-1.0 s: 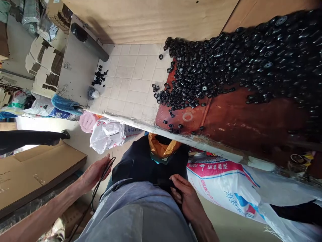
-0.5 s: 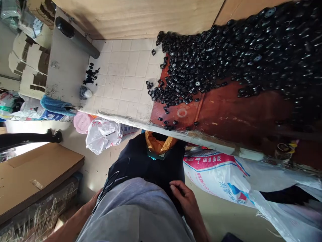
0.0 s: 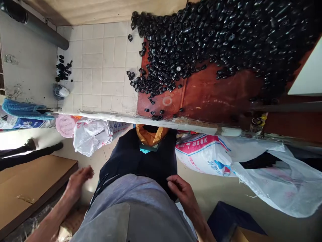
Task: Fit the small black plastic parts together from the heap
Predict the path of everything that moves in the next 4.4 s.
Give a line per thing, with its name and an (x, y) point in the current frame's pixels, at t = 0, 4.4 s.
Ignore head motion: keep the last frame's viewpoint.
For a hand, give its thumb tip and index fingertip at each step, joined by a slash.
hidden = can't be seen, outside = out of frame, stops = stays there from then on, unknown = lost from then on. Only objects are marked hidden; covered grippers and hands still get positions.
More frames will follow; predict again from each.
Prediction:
left hand: (96, 164)/(93, 171) (111, 155)/(113, 154)
right hand: (168, 182)/(167, 183) (169, 193)/(170, 201)

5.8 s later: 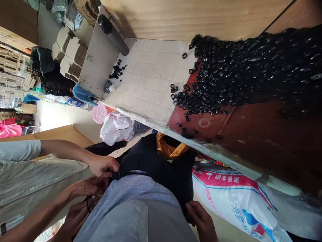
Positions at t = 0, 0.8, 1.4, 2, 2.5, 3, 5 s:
black cord: (89, 203) (120, 175) (119, 172) (120, 171) (122, 171) hidden hidden
left hand: (111, 181)/(110, 179) (114, 174)/(114, 175) (100, 169)/(103, 178) unknown
right hand: (187, 203)/(187, 210) (185, 194)/(186, 201) (180, 179)/(181, 184) (183, 184)/(183, 190) (186, 189)/(186, 193) (188, 195)/(188, 199) (179, 193)/(181, 198)

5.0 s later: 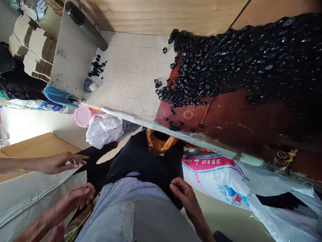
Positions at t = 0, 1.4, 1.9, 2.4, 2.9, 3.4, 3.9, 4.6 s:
black cord: hidden (120, 180) (120, 181) (120, 183) (119, 182) (116, 183) (118, 178) (141, 168)
left hand: (91, 178)/(94, 184) (105, 186)/(103, 188) (99, 188)/(100, 193) (98, 190)/(98, 197) (95, 195)/(102, 188) (103, 199)/(96, 200) (117, 175)/(107, 185) (131, 172)/(134, 174)
right hand: (171, 184)/(173, 188) (142, 181)/(135, 174) (144, 185)/(136, 178) (146, 188)/(138, 182) (164, 192)/(159, 186) (180, 218)/(177, 214) unknown

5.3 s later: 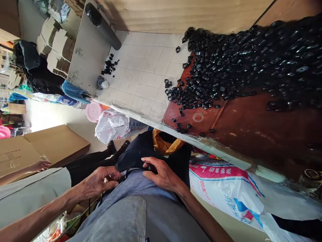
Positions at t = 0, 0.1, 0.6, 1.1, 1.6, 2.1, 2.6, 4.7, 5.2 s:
black cord: (126, 174) (125, 173) (124, 171) (119, 173) (114, 174) (116, 178) (123, 173) (113, 177) hidden
left hand: (118, 184)/(118, 183) (118, 184)/(120, 181) (113, 177)/(120, 176) (107, 175)/(113, 175) (103, 176)/(107, 178) (109, 188)/(113, 187) (114, 184)/(104, 188) unknown
right hand: (147, 173)/(141, 163) (142, 169)/(137, 165) (141, 170)/(138, 169) (127, 181)/(124, 173) (123, 181)/(122, 172) (129, 178)/(129, 168) (129, 174)/(129, 166) (136, 175)/(133, 175) (175, 189)/(172, 180)

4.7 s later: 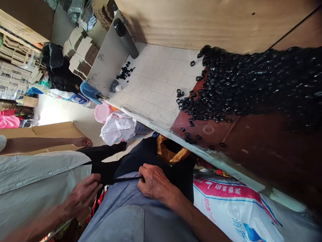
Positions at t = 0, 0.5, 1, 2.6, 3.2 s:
right hand: (144, 181)/(141, 180) (185, 202)/(181, 191) (189, 217)/(180, 205) (196, 184)/(198, 192) (195, 184)/(198, 192)

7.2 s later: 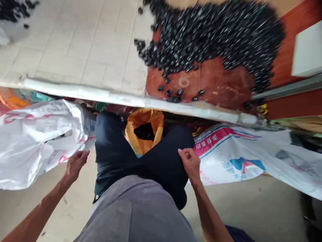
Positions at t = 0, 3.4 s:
left hand: (90, 151)/(89, 158) (143, 111)/(136, 113)
right hand: (177, 151)/(179, 156) (193, 106)/(193, 104)

